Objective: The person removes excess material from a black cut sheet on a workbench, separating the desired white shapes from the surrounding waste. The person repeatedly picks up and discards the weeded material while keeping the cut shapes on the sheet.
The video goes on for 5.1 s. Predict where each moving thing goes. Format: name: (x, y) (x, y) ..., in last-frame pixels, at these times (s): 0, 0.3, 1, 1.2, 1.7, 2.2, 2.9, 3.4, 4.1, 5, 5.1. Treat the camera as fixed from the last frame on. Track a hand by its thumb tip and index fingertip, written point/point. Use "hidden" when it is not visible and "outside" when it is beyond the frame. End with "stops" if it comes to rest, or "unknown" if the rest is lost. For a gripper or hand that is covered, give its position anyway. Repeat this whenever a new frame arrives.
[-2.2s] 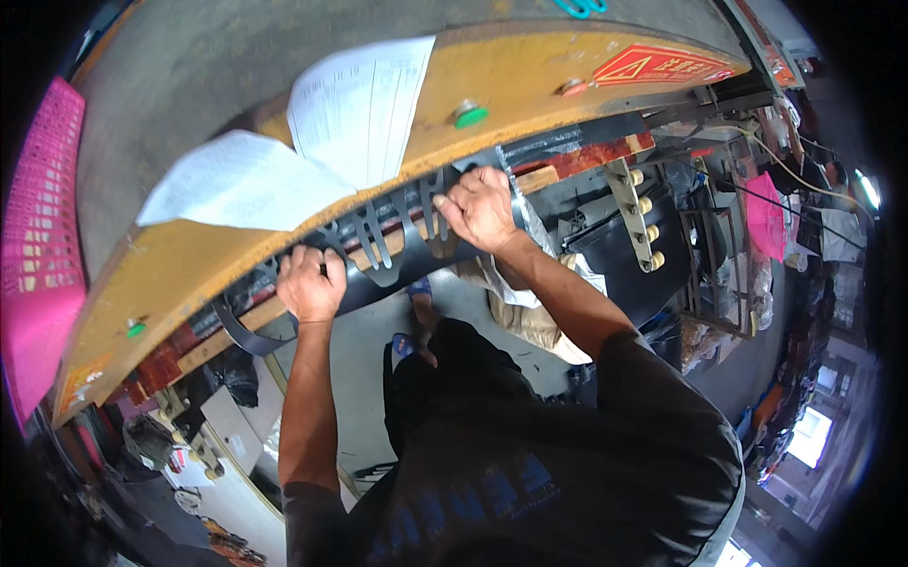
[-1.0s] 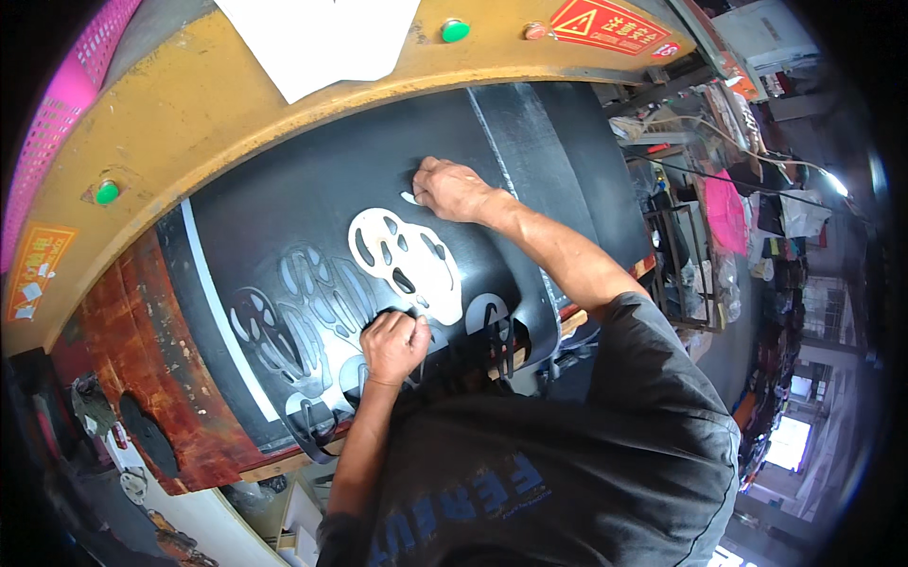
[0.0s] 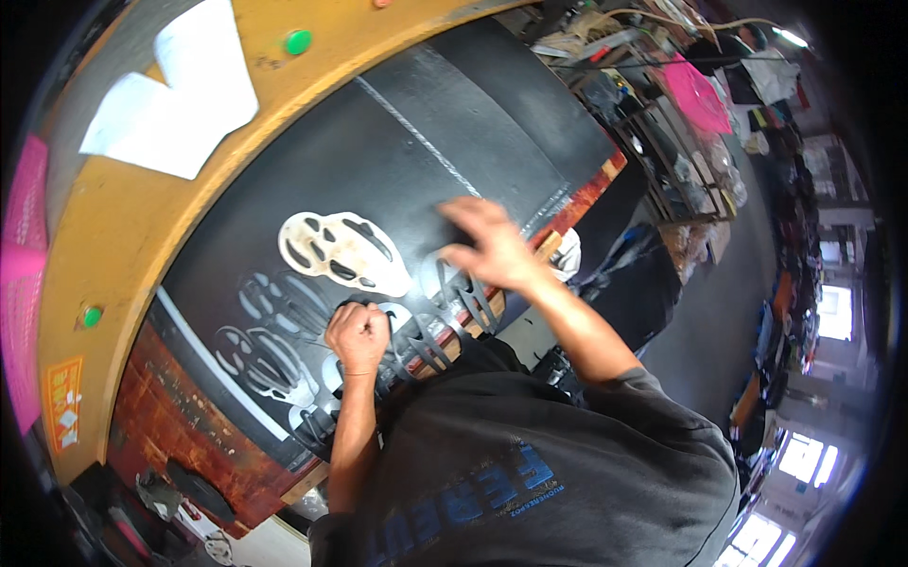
cream sole-shaped cutting die: (345, 252) (335, 248) (324, 183) (362, 160) (396, 196) (467, 243) (467, 243) (467, 243) (526, 328) (676, 322) (659, 315)
large black sheet with cut-outs: (333, 213) (333, 213) (333, 213) (333, 213) (333, 213) (373, 303) (405, 307) (389, 321) (417, 326) stops
red wooden sliding press table with mat: (348, 241) (348, 241) (348, 241) (348, 241) (348, 241) (381, 287) (403, 282) (398, 298) (415, 293) stops
left hand: (371, 305)/(368, 324) (378, 307)/(373, 326) (380, 303)/(377, 320) (378, 301)/(375, 320) (377, 302)/(373, 321) (418, 330)/(407, 336) (405, 321)/(397, 330) (438, 343)/(426, 350) (526, 349)/(518, 355) (502, 349)/(494, 359) (502, 350)/(495, 361)
right hand: (457, 255)/(453, 209) (355, 283)/(333, 227) (336, 202)/(319, 162) (383, 185)/(362, 141) (417, 229)/(401, 188) (490, 206)/(490, 178) (464, 274)/(467, 267) (482, 292)/(489, 287) (528, 319)/(511, 287) (669, 306)/(650, 290) (656, 293)/(633, 286)

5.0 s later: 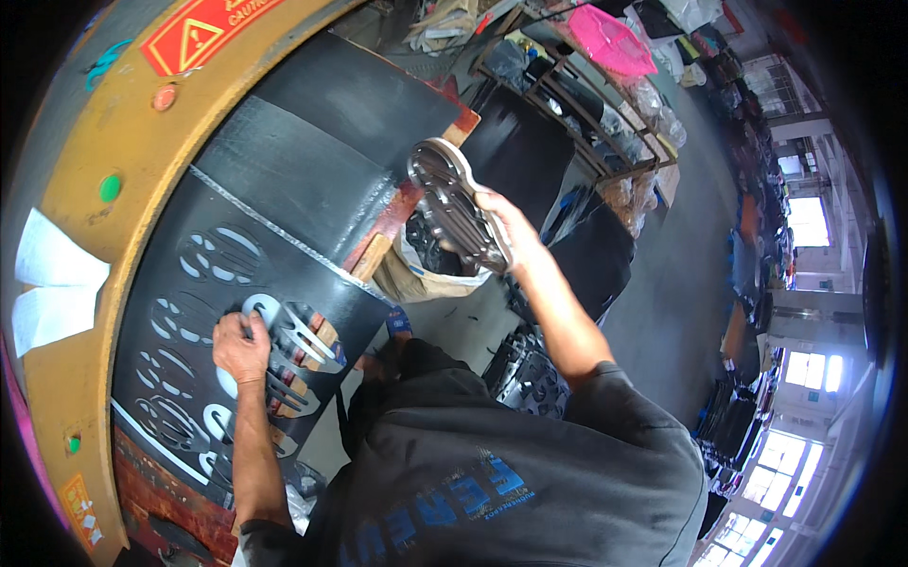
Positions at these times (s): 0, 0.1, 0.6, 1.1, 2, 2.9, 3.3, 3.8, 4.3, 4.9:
cream sole-shaped cutting die: (460, 206) (454, 216) (460, 213) (479, 182) (465, 204) (463, 201) (463, 199) (460, 203) (297, 169) (295, 190)
left hand: (252, 313)/(246, 326) (253, 315)/(246, 329) (251, 321)/(245, 334) (252, 319)/(246, 332) (255, 316)/(248, 329) (255, 316)/(248, 329) (254, 316)/(248, 329) (257, 317)/(250, 330) (264, 311)/(256, 323) (271, 348)/(266, 353)
right hand: (478, 200)/(446, 190) (476, 198)/(436, 201) (487, 201)/(448, 209) (523, 181)/(461, 177) (498, 185)/(454, 192) (499, 188)/(452, 196) (497, 186)/(451, 195) (499, 190)/(456, 193) (324, 201)/(319, 171) (310, 277)/(292, 248)

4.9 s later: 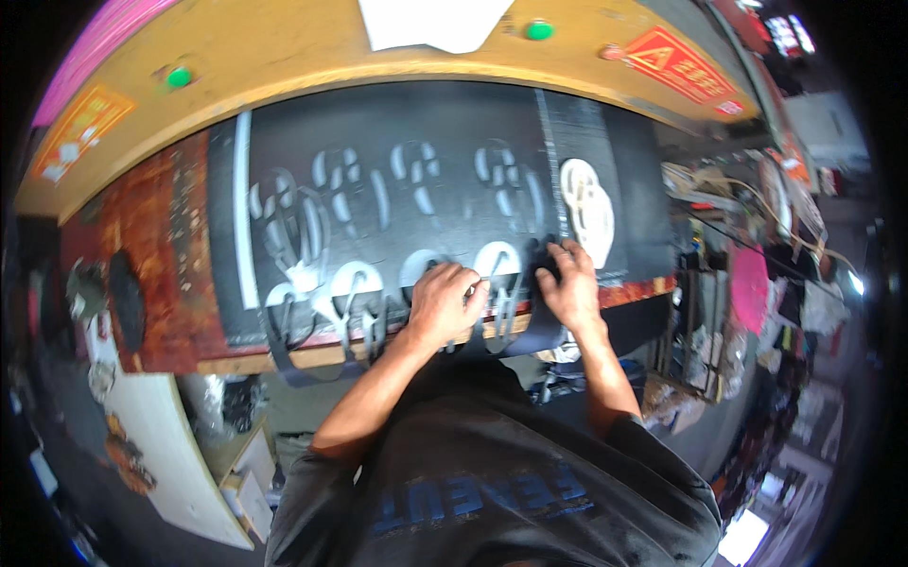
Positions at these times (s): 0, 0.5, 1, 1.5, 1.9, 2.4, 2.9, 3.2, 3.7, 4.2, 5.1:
bunch of black slotted cut pieces: (289, 227) (289, 227) (286, 213) (331, 6) (353, 194) (349, 192) (353, 196) (352, 210) (346, 219) (352, 220) (397, 44)
left hand: (475, 284)/(466, 283) (299, 306)/(287, 305) (301, 253)/(313, 256) (340, 257)/(335, 264) (365, 269)/(368, 265) (372, 246)/(383, 250) (360, 248)/(364, 258) (359, 272)/(367, 284) (360, 289)/(373, 298) (367, 247)/(384, 258) (365, 251)/(376, 259)
right hand: (542, 272)/(553, 243) (371, 262)/(362, 233) (317, 251)/(306, 231) outside (392, 233)/(375, 214) (375, 232)/(363, 219) (376, 235)/(364, 221) (379, 271)/(361, 243) (362, 223)/(374, 244) (364, 227)/(376, 233) outside/(434, 21)

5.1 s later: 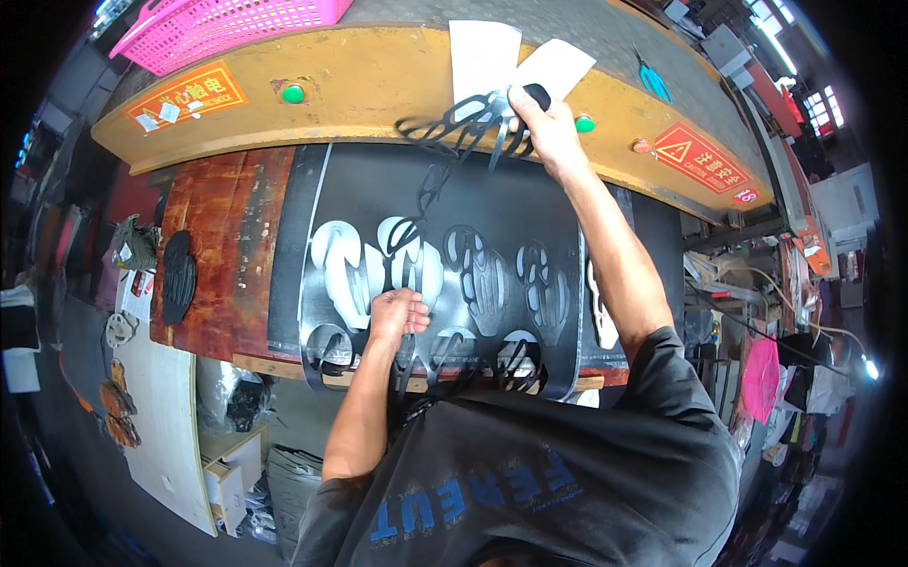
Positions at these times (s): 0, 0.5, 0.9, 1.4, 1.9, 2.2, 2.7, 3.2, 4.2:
large black sheet with cut-outs: (447, 269) (446, 266) (446, 266) (446, 266) (446, 266) (447, 260) (445, 263) (459, 254) (460, 261)
bunch of black slotted cut pieces: (475, 123) (493, 160) (521, 179) (491, 236) (483, 273) (479, 265) (480, 242) (532, 253) (581, 216)
left hand: (412, 289)/(419, 299) (371, 246)/(370, 226) (391, 171)/(395, 165) (460, 333)/(462, 337) (460, 316)/(469, 323) (471, 320)/(462, 328) (501, 328)/(483, 339) (470, 323)/(469, 330) (537, 326)/(523, 342)
right hand: (511, 89)/(505, 109) (522, 131)/(510, 152) (538, 149)/(525, 170) (502, 286)/(496, 269) (497, 331)/(487, 301) (493, 307)/(488, 299) (495, 278)/(496, 280) (569, 263)/(563, 252) (578, 230)/(576, 231)

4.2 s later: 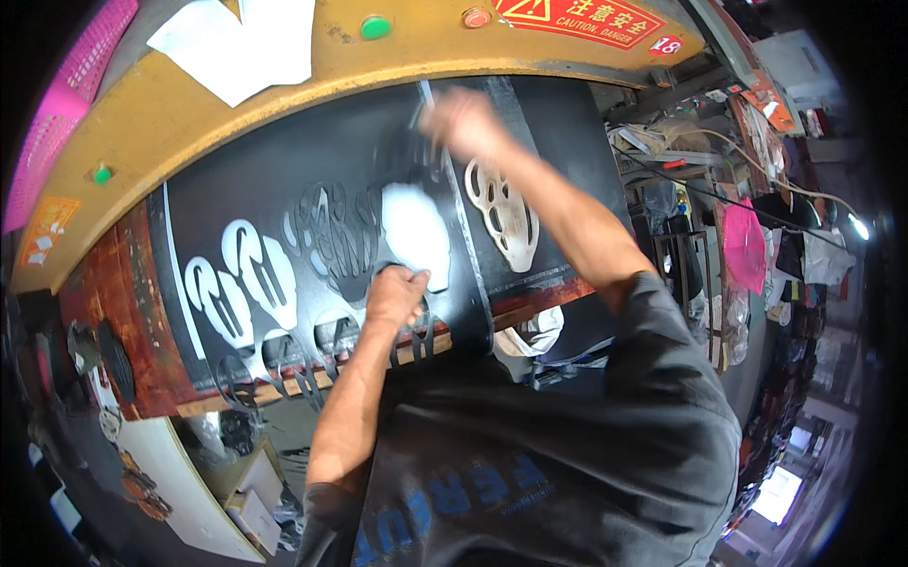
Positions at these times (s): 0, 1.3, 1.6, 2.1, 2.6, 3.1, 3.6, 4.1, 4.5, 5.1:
bunch of black slotted cut pieces: (426, 130) (314, 202) (336, 249) (383, 136) (368, 208) (378, 200) (369, 192) (230, 244) (153, 330) (135, 409)
left hand: (428, 272)/(420, 293) (362, 306)/(352, 313) (366, 296)/(373, 303) (377, 309)/(376, 311) (386, 314)/(349, 294) (376, 294)/(354, 277) (354, 330)/(348, 320) (241, 362)/(249, 355) (234, 366)/(242, 359) (216, 395)/(223, 386)
right hand: (425, 149)/(428, 150) (372, 257)/(348, 249) (383, 302)/(360, 286) (416, 150)/(403, 127) (373, 245)/(373, 236) (386, 219)/(379, 227) (382, 182)/(367, 178) (244, 196)/(236, 201) (178, 313)/(170, 291) (134, 379)/(127, 367)

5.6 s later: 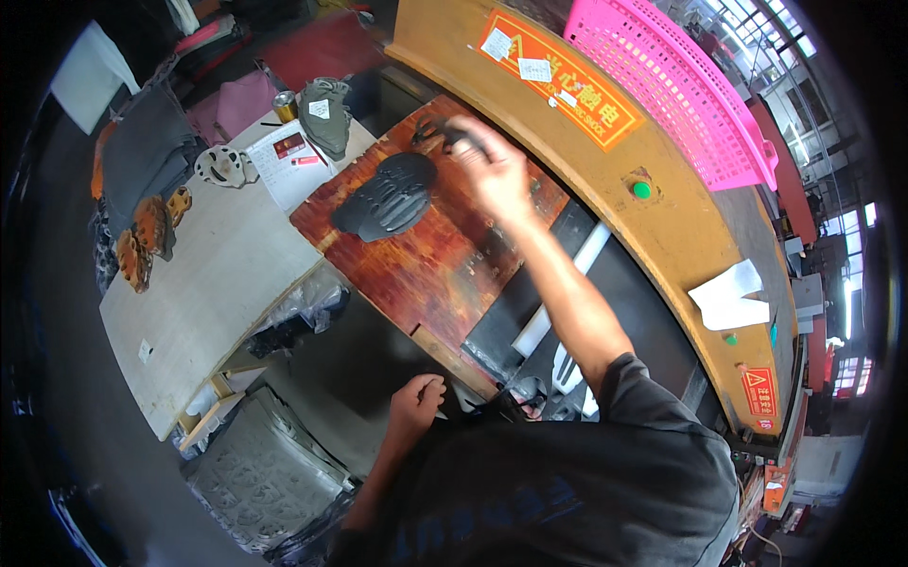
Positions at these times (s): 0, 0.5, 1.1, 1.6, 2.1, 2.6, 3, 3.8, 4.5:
bunch of black slotted cut pieces: (447, 139) (389, 192) (391, 194) (398, 191) stops
left hand: (436, 383)/(440, 378) (417, 381)/(422, 379) (428, 391)/(432, 391) (451, 386)/(455, 387) (563, 423)/(558, 426) (594, 422)/(595, 431) (598, 431)/(588, 433) (607, 435)/(603, 430) (604, 434)/(604, 432)
right hand: (451, 154)/(449, 130) (375, 233)/(362, 211) (384, 247)/(353, 210) (390, 286)/(387, 246) (616, 445)/(618, 436) (606, 441)/(607, 429) (603, 437)/(601, 423) (614, 435)/(612, 419) (617, 430)/(614, 410)

